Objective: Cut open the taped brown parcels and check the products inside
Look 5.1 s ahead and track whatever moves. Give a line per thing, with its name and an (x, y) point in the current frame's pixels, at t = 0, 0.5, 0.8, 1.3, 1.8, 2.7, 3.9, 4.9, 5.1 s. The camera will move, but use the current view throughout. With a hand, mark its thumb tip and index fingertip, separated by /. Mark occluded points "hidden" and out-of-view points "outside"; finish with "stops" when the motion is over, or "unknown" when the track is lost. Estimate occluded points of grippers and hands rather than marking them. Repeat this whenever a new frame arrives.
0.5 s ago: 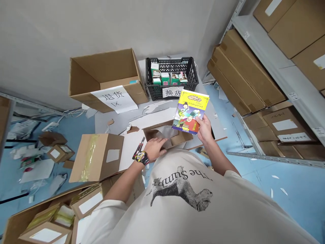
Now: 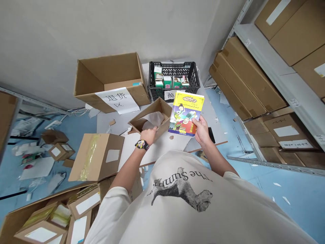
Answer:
yellow and purple children's book: (186, 114) (179, 112) (177, 111) (163, 109) (160, 121) (154, 121) (118, 93) (131, 79) (122, 83)
white foam wrapping sheet: (153, 121) (145, 124) stops
small open cardboard box: (152, 120) (143, 121) stops
left hand: (156, 134)/(156, 130) (167, 117)/(165, 106) (167, 119)/(167, 109) (166, 118)/(165, 109) (150, 119)/(153, 116) (152, 125)/(151, 121) (115, 105)/(114, 104) (123, 84)/(120, 78) (129, 96)/(129, 90)
right hand: (192, 118)/(192, 114) (185, 115)/(186, 112) (183, 114)/(183, 111) (162, 130)/(160, 116) (172, 124)/(174, 115) (167, 129)/(165, 119) (155, 121)/(155, 118) (169, 118)/(169, 117) (168, 117)/(168, 116)

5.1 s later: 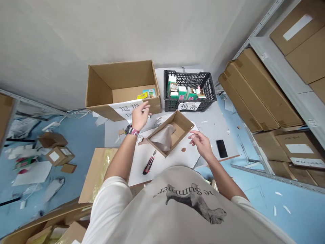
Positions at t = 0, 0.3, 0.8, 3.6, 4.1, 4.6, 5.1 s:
white foam wrapping sheet: (163, 138) (163, 138) (165, 140) (192, 137) (245, 168) (268, 190) hidden
small open cardboard box: (170, 134) (170, 134) (172, 135) (202, 144) (262, 186) (280, 208) (252, 211)
left hand: (148, 109)/(147, 102) (155, 134)/(147, 126) unknown
right hand: (191, 136)/(189, 133) (192, 128)/(189, 125) (195, 130)/(190, 128) (218, 162)/(217, 156) unknown

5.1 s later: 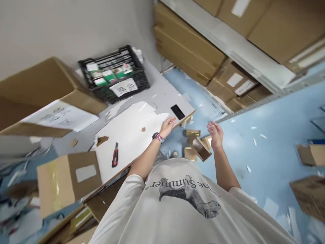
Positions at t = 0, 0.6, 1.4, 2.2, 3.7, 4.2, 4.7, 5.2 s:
brown parcel with yellow tape: (69, 180) (69, 180) (77, 180) (73, 179) (142, 135) (132, 125) (132, 125) (137, 130)
left hand: (176, 122)/(176, 118) (107, 152)/(108, 148) (72, 198)/(53, 216) (62, 202)/(61, 204) (122, 141)/(125, 141) (114, 142)/(117, 140) (116, 137)/(117, 132) (118, 142)/(122, 139)
right hand: (212, 125)/(211, 123) (131, 130)/(133, 128) (76, 171)/(79, 168) (71, 163)/(72, 156) (151, 122)/(153, 124) (153, 119)/(152, 119) (149, 123)/(148, 117) (151, 124)/(153, 123)

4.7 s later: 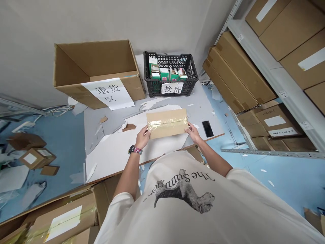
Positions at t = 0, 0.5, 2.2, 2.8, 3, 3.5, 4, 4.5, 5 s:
brown parcel with yellow tape: (167, 124) (169, 131) (164, 126) (168, 128) (168, 129) (163, 127) stops
red and black utility knife: (136, 150) (136, 150) (136, 150) (136, 150) (136, 150) (138, 145) (135, 133) (164, 120) (156, 124)
left hand: (150, 130)/(151, 125) (151, 136)/(152, 134) unknown
right hand: (185, 129)/(184, 123) (186, 131)/(184, 130) (182, 129)/(180, 120) (185, 135)/(185, 127) (184, 136)/(185, 130) (178, 134)/(180, 129) (179, 127)/(175, 122) (166, 128)/(164, 123) (163, 127)/(157, 123)

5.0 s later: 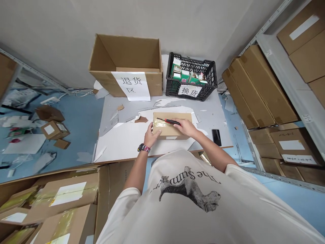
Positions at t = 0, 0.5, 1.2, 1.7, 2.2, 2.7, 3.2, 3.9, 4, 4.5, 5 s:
red and black utility knife: (170, 121) (165, 121) (164, 120) (160, 120) (159, 121) (159, 122) (170, 122) (175, 123) (176, 123) (198, 126) (204, 129)
left hand: (162, 131)/(154, 122) (158, 126)/(154, 124) (157, 128)/(154, 125) (158, 129)/(154, 125) (157, 128)/(154, 125) (158, 129)/(155, 125) (159, 129)/(155, 126) (169, 132)/(165, 120) (169, 132)/(165, 120) stops
right hand: (175, 125)/(169, 121) (175, 122)/(172, 122) (171, 124)/(171, 124) (168, 124)/(167, 124) (168, 123)/(167, 124) (169, 124)/(168, 124) (179, 126)/(177, 126) (183, 127)/(180, 127) (184, 128)/(181, 127) (203, 131)/(202, 130) (210, 132)/(207, 132)

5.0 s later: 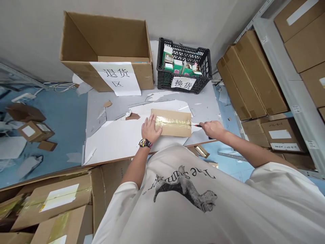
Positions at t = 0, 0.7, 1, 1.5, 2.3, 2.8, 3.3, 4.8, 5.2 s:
red and black utility knife: (200, 125) (202, 128) (199, 125) (188, 114) (188, 112) (194, 119) (190, 116) (140, 132) (144, 134)
left hand: (161, 128)/(156, 115) (164, 128)/(161, 116) (182, 136)/(184, 123) (183, 136)/(183, 124) (181, 137)/(182, 124) (183, 135)/(183, 123) (181, 135)/(181, 121) (138, 135)/(141, 133) (141, 136)/(145, 134)
right hand: (205, 128)/(202, 127) (207, 130)/(205, 128) (204, 129)/(201, 126) (190, 119)/(187, 119) (187, 116)/(185, 116) (195, 123)/(193, 122) (192, 122)/(189, 121) (157, 133)/(159, 120) (158, 134)/(160, 122)

